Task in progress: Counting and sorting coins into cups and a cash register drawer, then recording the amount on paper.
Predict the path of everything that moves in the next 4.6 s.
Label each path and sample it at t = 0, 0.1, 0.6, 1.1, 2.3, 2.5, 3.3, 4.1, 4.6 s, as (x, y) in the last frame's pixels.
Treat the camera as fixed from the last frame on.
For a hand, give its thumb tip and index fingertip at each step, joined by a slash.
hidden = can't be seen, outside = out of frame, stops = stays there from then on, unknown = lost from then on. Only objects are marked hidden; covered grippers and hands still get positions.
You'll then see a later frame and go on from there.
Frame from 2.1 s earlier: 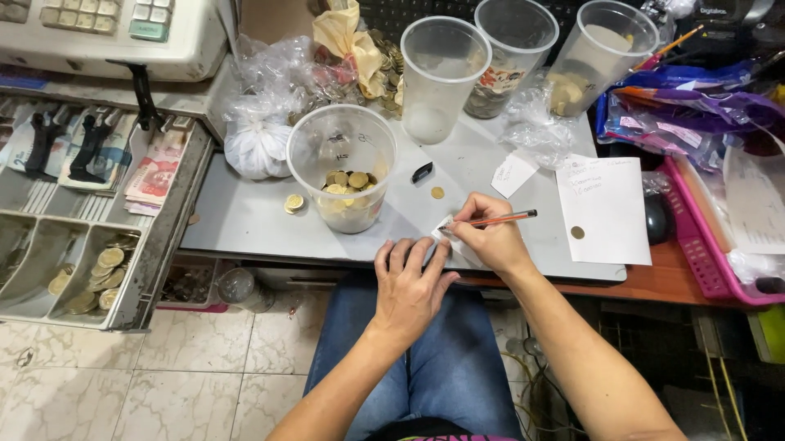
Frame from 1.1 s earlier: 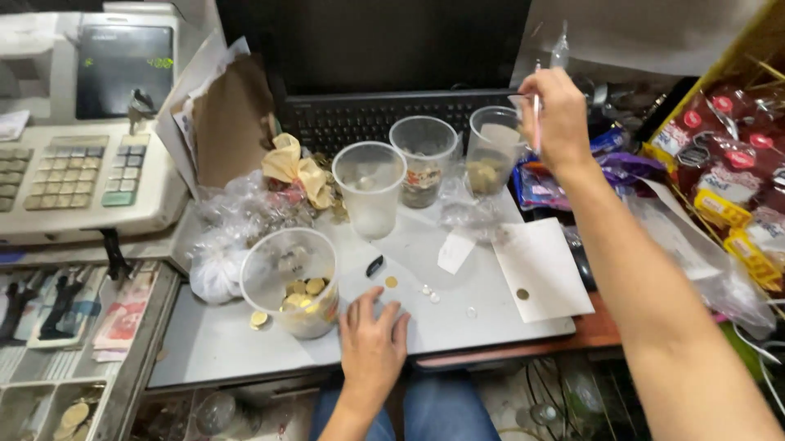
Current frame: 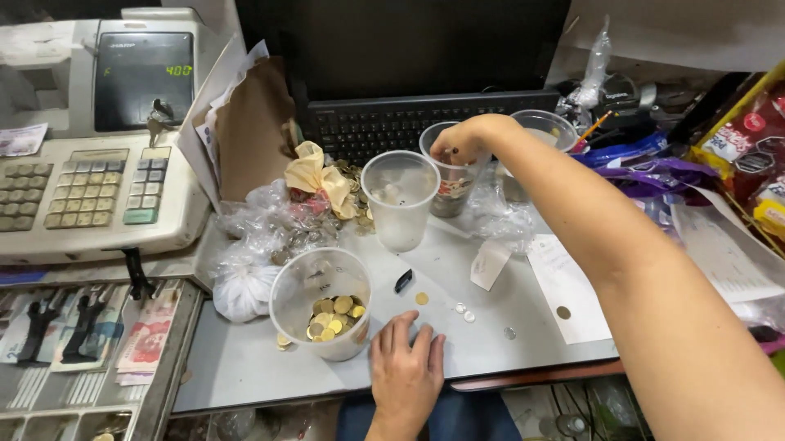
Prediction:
red striped pen: hidden hidden (452, 152) (526, 239) (526, 249) (528, 249) (526, 251) (557, 298) (557, 298)
left hand: (440, 335)/(430, 334) (440, 333)/(430, 335) (439, 332)/(429, 334) (438, 331)/(431, 333) (512, 343)/(483, 302) (513, 343)/(483, 303) (513, 343)/(484, 304) (510, 338)/(477, 297) (507, 335)/(473, 308)
right hand: (460, 158)/(446, 172) (455, 154)/(437, 171) (456, 155)/(446, 163) (484, 240)/(486, 241) (493, 257)/(491, 258) (494, 259)/(492, 259) (497, 257)/(495, 257) (495, 241)/(482, 238) (453, 166)/(446, 166)

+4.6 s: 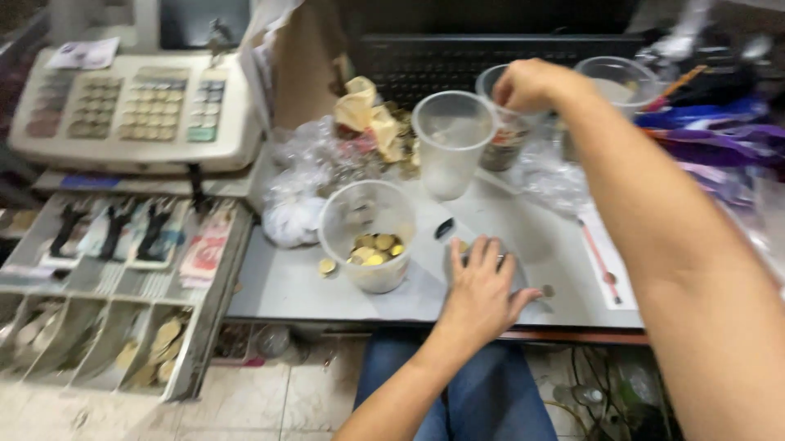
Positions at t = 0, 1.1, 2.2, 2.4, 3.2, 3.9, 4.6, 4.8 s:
small white paper slip: (582, 124) (582, 124) (604, 99) (608, 94) (617, 81) (605, 96) (592, 112) (592, 112)
clear plastic cup with colorful sticker: (370, 236) (554, 180) outside (763, 90) outside (576, 141) (551, 184) (546, 173)
plain clear plastic cup: (451, 145) (451, 145) (451, 145) (451, 145) (451, 145) (462, 147) (422, 137) (415, 129)
batch of gold coins: (375, 251) (566, 220) outside (745, 131) hidden hidden hidden hidden
left hand: (540, 292)/(508, 263) (568, 217)/(522, 214) (603, 99)/(598, 94) (612, 82)/(599, 84) (588, 67)/(604, 70) (506, 99)/(497, 86) (438, 142)/(399, 132) (428, 134)/(387, 125)
right hand: (508, 116)/(500, 116) (541, 274)/(620, 197) outside (745, 119)/outside outside (611, 185)/(612, 168) (538, 214)/(595, 127) (536, 199)/(538, 191)

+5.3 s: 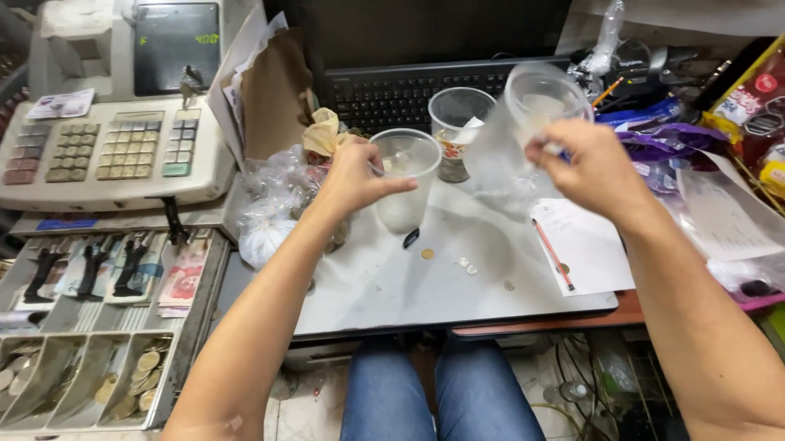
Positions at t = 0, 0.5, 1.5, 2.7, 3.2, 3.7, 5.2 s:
clear plastic cup with colorful sticker: (530, 132) (401, 158) (285, 102) (273, 118) (244, 112) (250, 121) (294, 130)
plain clear plastic cup: (404, 180) (399, 194) (293, 121) (285, 140) (260, 134) (265, 138) (300, 143)
black pen cap: (411, 238) (411, 238) (411, 238) (370, 231) (465, 205) stops
pile of mixed loose coins: hidden hidden (376, 159) (376, 159) (376, 159) (374, 169) (388, 219)
left hand: (413, 187)/(378, 174) (420, 192)/(369, 119) (328, 129)/(242, 73) (323, 159)/(221, 91) (298, 153)/(186, 101) (304, 154)/(201, 122) (348, 151)/(256, 134)
right hand: (525, 158)/(533, 156) (398, 172)/(411, 177) (468, 223)/(451, 196) (391, 259)/(362, 237) (385, 197)/(387, 171) (360, 158)/(362, 149) (404, 213)/(402, 209)

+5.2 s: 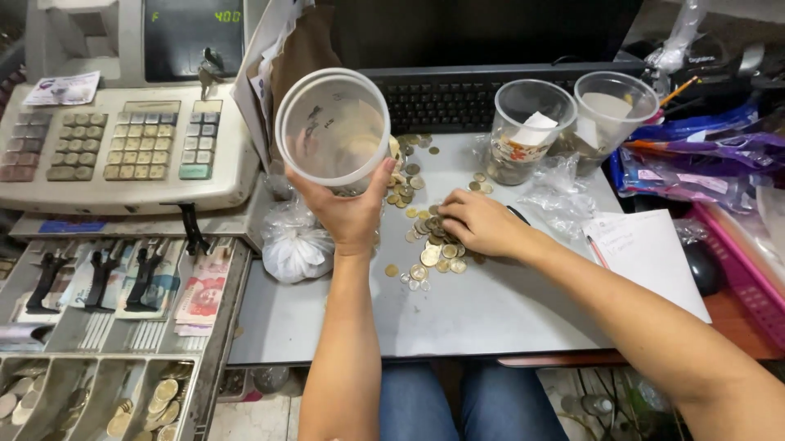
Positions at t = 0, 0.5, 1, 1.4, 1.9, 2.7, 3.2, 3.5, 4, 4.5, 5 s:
clear plastic cup with colorful sticker: (336, 132) (346, 137) (332, 135) (339, 136) (336, 134) (345, 137) (309, 137) stops
plain clear plastic cup: (339, 146) (345, 148) (334, 146) (339, 147) (338, 145) (346, 149) (312, 147) stops
pile of mixed loose coins: (439, 239) (450, 234) (455, 231) (453, 227) (444, 231) (438, 229) stops
crumpled yellow bag: (392, 149) (392, 149) (392, 149) (392, 149) (392, 149) (392, 149) (392, 149) (377, 146) (411, 151) (424, 98) (379, 105)
left hand: (396, 157)/(293, 137) (398, 164)/(292, 137) (391, 161)/(284, 140) (393, 163)/(286, 139) (391, 162)/(283, 139) (395, 166)/(301, 141) (380, 158)/(264, 145) (371, 156)/(257, 148) (371, 156)/(259, 147) (365, 158)/(266, 146) (364, 159)/(265, 147)
right hand: (445, 223)/(441, 217) (398, 153)/(391, 145) (432, 196)/(430, 189) (408, 157)/(397, 142) (438, 199)/(426, 196) (430, 161)/(421, 147) (427, 176)/(419, 168) (393, 174)/(396, 167) (442, 210)/(444, 205) (417, 110)/(420, 106) (396, 168)/(404, 165)

